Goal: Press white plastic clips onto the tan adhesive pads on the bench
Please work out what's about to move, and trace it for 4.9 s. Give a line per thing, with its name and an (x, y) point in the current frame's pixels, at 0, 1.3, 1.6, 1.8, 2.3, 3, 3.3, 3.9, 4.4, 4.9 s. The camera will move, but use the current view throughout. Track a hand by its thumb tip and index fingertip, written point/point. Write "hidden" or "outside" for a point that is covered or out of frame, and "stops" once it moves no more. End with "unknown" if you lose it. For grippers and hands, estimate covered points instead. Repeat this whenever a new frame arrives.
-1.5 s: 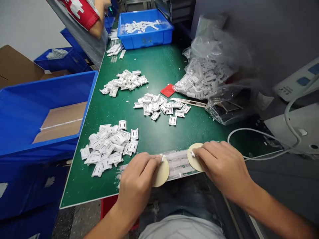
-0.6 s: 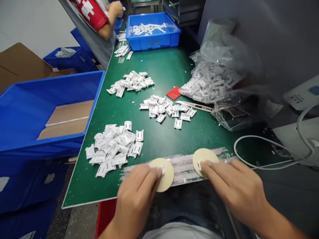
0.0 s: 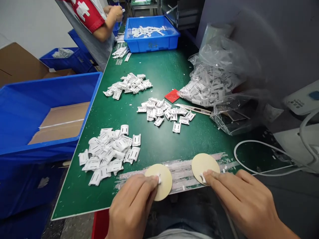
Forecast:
white plastic clip: (159, 179) (160, 180) (152, 207) (141, 176) (155, 175) (159, 172) (161, 172) (161, 162) (158, 186) (159, 187)
white plastic clip: (203, 178) (201, 174) (232, 176) (209, 165) (202, 166) (201, 167) (200, 165) (197, 155) (202, 178) (202, 178)
left hand: (155, 174)/(159, 171) (154, 186)/(159, 185) (144, 204)/(154, 200) (143, 173)/(148, 172) (149, 180)/(155, 171) (153, 176)/(157, 173) (154, 178)/(158, 175) (155, 179)/(157, 181) (154, 176)/(157, 177) (157, 178)/(160, 178)
right hand: (212, 168)/(204, 168) (216, 175)/(205, 177) (230, 186)/(222, 172) (212, 166)/(206, 161) (210, 169)/(202, 162) (209, 170)/(204, 168) (206, 167)/(202, 166) (207, 169)/(205, 172) (207, 168)/(201, 168) (211, 168)/(204, 169)

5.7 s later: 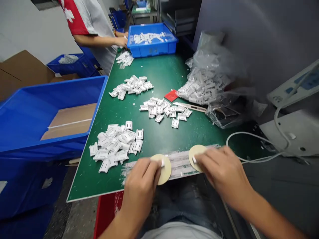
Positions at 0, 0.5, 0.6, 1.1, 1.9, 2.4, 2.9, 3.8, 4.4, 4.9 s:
white plastic clip: (162, 163) (153, 173) (151, 175) (139, 189) (155, 168) (157, 166) hidden hidden (153, 162) (148, 167)
white plastic clip: (195, 159) (206, 201) (207, 197) (212, 178) (202, 153) (204, 163) hidden hidden hidden (209, 135)
right hand: (203, 163)/(200, 167) (213, 209)/(204, 202) unknown

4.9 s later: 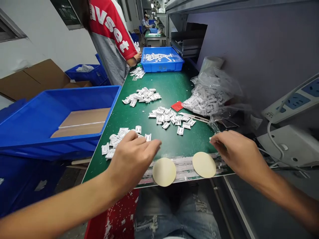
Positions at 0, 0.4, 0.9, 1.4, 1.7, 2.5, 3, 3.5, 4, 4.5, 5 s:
white plastic clip: (157, 165) (153, 168) (152, 170) (131, 150) (124, 151) hidden hidden hidden hidden hidden hidden
white plastic clip: (212, 139) (181, 172) (169, 174) (160, 153) (143, 138) hidden hidden hidden hidden hidden hidden
white plastic clip: (180, 131) (180, 131) (180, 131) (180, 131) (180, 131) (204, 143) (221, 156) (211, 161) (202, 161) (203, 171) (198, 164)
white plastic clip: (186, 125) (186, 125) (186, 125) (186, 125) (186, 125) (186, 125) (169, 133) (147, 160) (165, 166) (166, 176) (167, 168)
left hand: (155, 149)/(156, 153) (156, 167)/(149, 167) (152, 171)/(147, 172) (131, 150)/(135, 143) (128, 154)/(129, 147) (177, 134)/(184, 128) (171, 135)/(174, 128) (152, 157)/(152, 149) (158, 167)/(165, 167) (163, 169)/(166, 170) (162, 170)/(165, 172)
right hand: (213, 147)/(211, 150) (182, 180)/(182, 170) (167, 181)/(172, 172) (164, 156)/(161, 154) (154, 140)/(149, 137) (207, 146)/(206, 139) (231, 158)/(223, 146) (211, 158)/(198, 149) (208, 162)/(200, 159) (206, 164)/(204, 167) (204, 164)/(202, 168)

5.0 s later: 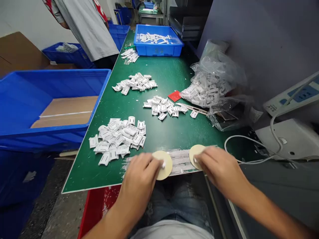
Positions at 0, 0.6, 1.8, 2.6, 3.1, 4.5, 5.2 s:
white plastic clip: (195, 159) (198, 168) (213, 162) (196, 160) (198, 162) (194, 149) (198, 170)
white plastic clip: (162, 164) (159, 176) (156, 170) (159, 164) (159, 165) (167, 152) (160, 179)
left hand: (157, 167)/(160, 169) (157, 165)/(158, 168) (153, 173)/(160, 165) (154, 167)/(160, 160) (154, 168)/(159, 163) (160, 164)/(160, 167) (158, 166)/(160, 168)
right hand: (202, 160)/(199, 163) (201, 157)/(199, 160) (213, 163)/(209, 157) (203, 163)/(196, 158) (205, 166)/(199, 162) (202, 159)/(201, 162) (204, 159)/(200, 161)

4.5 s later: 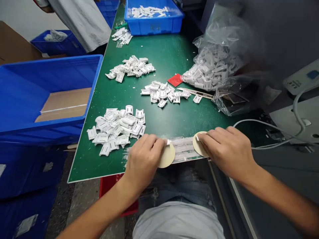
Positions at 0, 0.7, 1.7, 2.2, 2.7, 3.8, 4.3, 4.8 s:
white plastic clip: (197, 138) (202, 160) (197, 133) (200, 150) (214, 169) (208, 150) (207, 148) (206, 138)
white plastic clip: (168, 142) (162, 170) (166, 141) (164, 156) hidden (149, 151) (157, 154) (157, 148)
right hand: (207, 148)/(205, 151) (208, 148)/(204, 150) (208, 147)/(206, 152) (208, 150)/(202, 152) (214, 174)/(208, 167) (208, 150)/(201, 141) (206, 143)/(206, 144) (206, 143)/(208, 144)

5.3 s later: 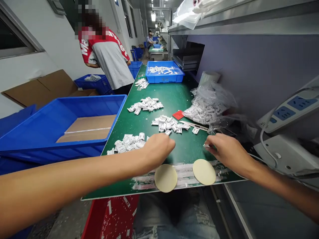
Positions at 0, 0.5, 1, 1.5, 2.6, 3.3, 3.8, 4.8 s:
white plastic clip: (206, 145) (202, 160) (206, 146) (180, 162) hidden hidden hidden hidden
white plastic clip: (166, 169) (169, 172) (158, 166) (147, 160) (130, 160) hidden hidden hidden
white plastic clip: (196, 130) (196, 130) (196, 130) (196, 130) (193, 140) (228, 172) (221, 170) (209, 168)
white plastic clip: hidden hidden hidden hidden hidden (184, 125) (182, 121) (156, 166)
right hand: (203, 160)/(206, 160) (203, 162)/(206, 163) (206, 148)/(206, 150) (180, 162)/(181, 160) (195, 141)/(195, 144) (222, 173)/(216, 163) (212, 170)/(208, 164) (210, 172)/(206, 169)

